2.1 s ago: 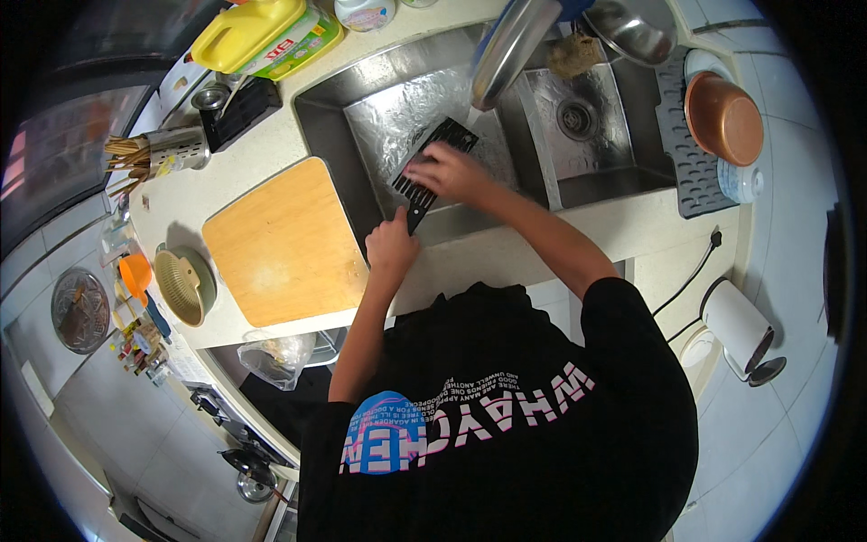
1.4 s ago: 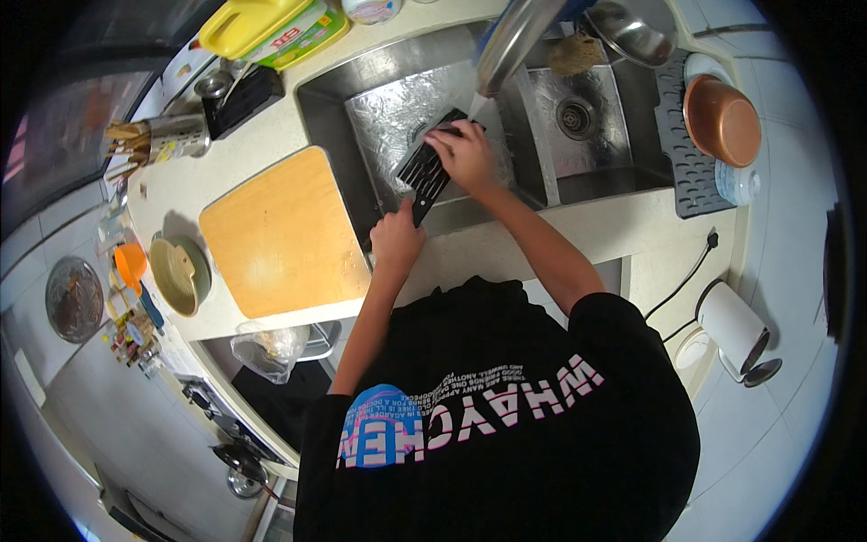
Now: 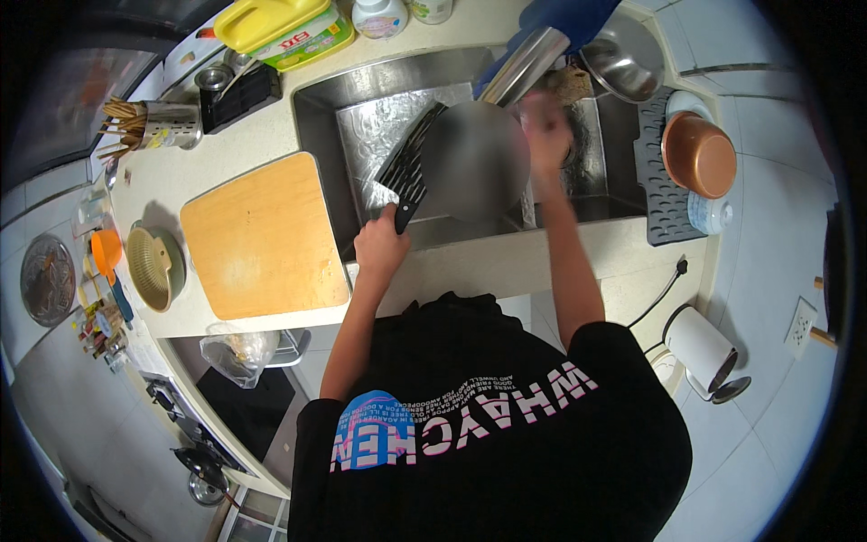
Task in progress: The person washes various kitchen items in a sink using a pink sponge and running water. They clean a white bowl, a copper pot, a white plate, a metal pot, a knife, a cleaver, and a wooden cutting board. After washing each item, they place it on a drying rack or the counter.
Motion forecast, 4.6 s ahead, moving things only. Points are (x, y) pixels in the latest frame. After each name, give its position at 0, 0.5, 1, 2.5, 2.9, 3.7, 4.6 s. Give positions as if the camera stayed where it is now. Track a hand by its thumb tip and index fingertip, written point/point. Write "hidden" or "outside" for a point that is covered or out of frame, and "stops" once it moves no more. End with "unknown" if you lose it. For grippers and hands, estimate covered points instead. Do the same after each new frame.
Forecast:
black cleaver: (409, 165) (397, 177) (417, 193) (373, 173) (360, 167) hidden hidden
pink sponge: (530, 125) (390, 182) (443, 138) (462, 169) (439, 164) (462, 204) (462, 210)
left hand: (399, 232)/(392, 215) (388, 247)/(381, 223) (391, 258)/(387, 235) (387, 256)/(378, 252) (380, 261)/(376, 246) unknown
right hand: (526, 104)/(526, 96) (396, 186)/(389, 185) (437, 150)/(429, 142) (452, 134)/(455, 155) (442, 175)/(438, 167) (452, 212)/(457, 195) (452, 193)/(453, 193)

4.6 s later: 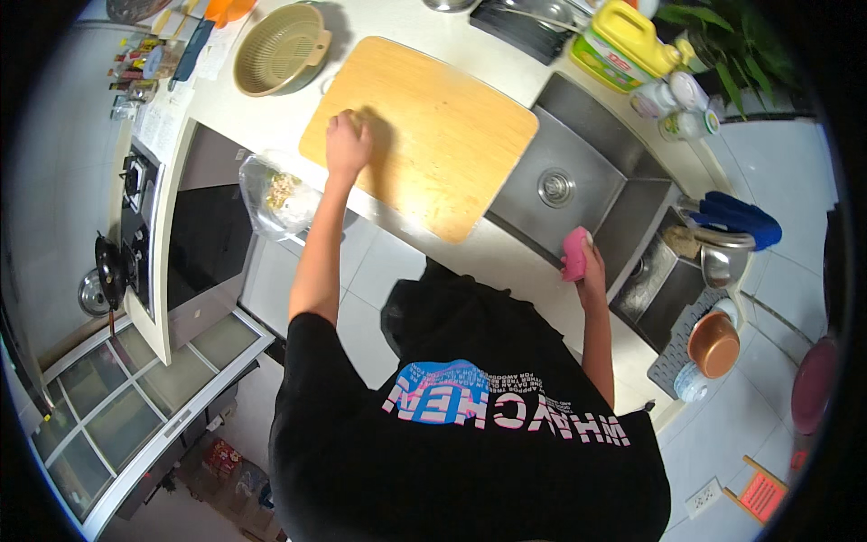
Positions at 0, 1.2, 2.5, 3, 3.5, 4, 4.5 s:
pink sponge: (576, 253) (590, 229) (644, 80) (638, 146) (566, 130) (601, 197) (593, 197)
wooden cutting board: (420, 135) (554, 168) (566, 167) stops
left hand: (364, 119)/(351, 113) (508, 132)/(489, 134) (660, 50)/(658, 45) (657, 8)/(663, 9) (452, 178)/(445, 161) (459, 185)/(455, 167) (457, 187)/(456, 170)
right hand: (585, 238)/(576, 237) (595, 220)/(590, 215) (665, 88)/(652, 66) (653, 150)/(641, 132) (561, 133)/(570, 123) (607, 189)/(600, 194) (590, 199)/(589, 191)

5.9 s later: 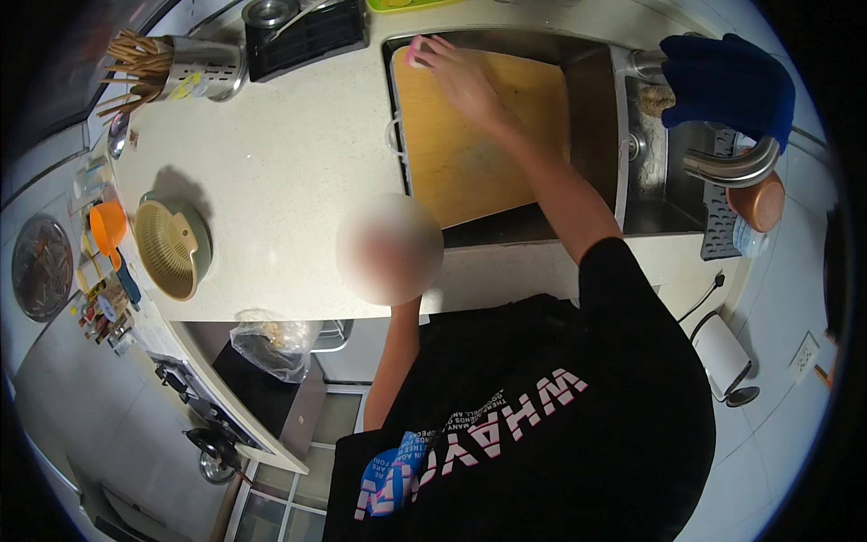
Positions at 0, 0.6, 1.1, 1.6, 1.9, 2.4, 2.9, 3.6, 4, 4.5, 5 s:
pink sponge: (421, 53) (474, 135) (535, 136) (456, 116) (470, 44) (397, 61) (493, 125) (460, 210) (514, 166) (506, 129) (486, 112)
left hand: (403, 242)/(384, 228) (389, 234)/(366, 224) (387, 140)/(377, 127) (387, 145)/(382, 135) stops
right hand: (434, 92)/(412, 77) (483, 152)/(472, 140) (527, 128)/(524, 132) (461, 107)/(451, 104) (444, 66)/(432, 71) (406, 81)/(392, 70) (478, 147)/(471, 145) (474, 227)/(457, 220) (499, 171)/(499, 156) (530, 102)/(497, 102) (496, 95)/(483, 98)

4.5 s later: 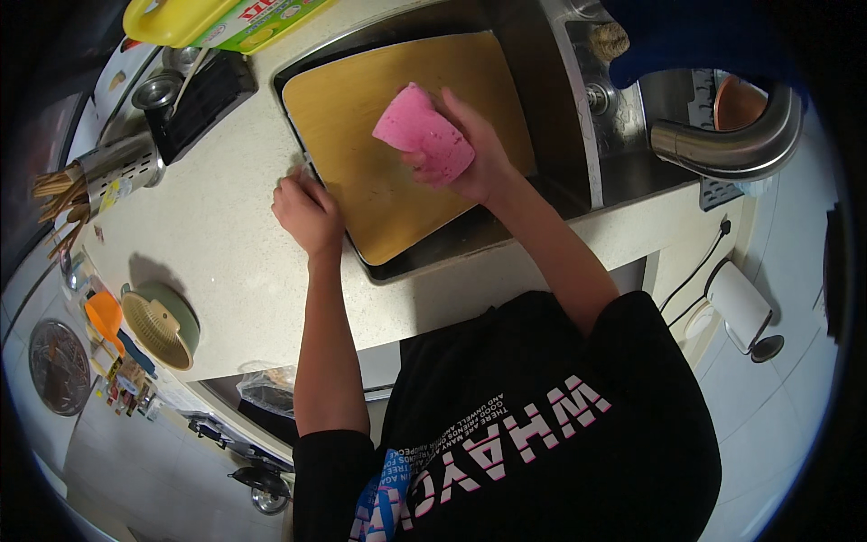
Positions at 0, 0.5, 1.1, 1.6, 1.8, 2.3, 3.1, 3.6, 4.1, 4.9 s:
pink sponge: (423, 134) (400, 117) (381, 166) (468, 127) (490, 132) (480, 114) (472, 125) (490, 115) (540, 145) (499, 100)
left hand: (309, 181)/(303, 173) (310, 179)/(306, 171) (309, 178)/(303, 170) (309, 177)/(300, 172) (379, 152)/(368, 142) outside outside outside outside (326, 198)/(297, 187)
right hand: (443, 92)/(404, 104) (403, 95)/(394, 101) (409, 163)/(391, 151) (468, 127)/(460, 117) (510, 120)/(481, 115) (503, 83)/(463, 80) (497, 99)/(452, 91) (517, 87)/(477, 85) (567, 120)/(527, 109) (491, 93)/(482, 77)

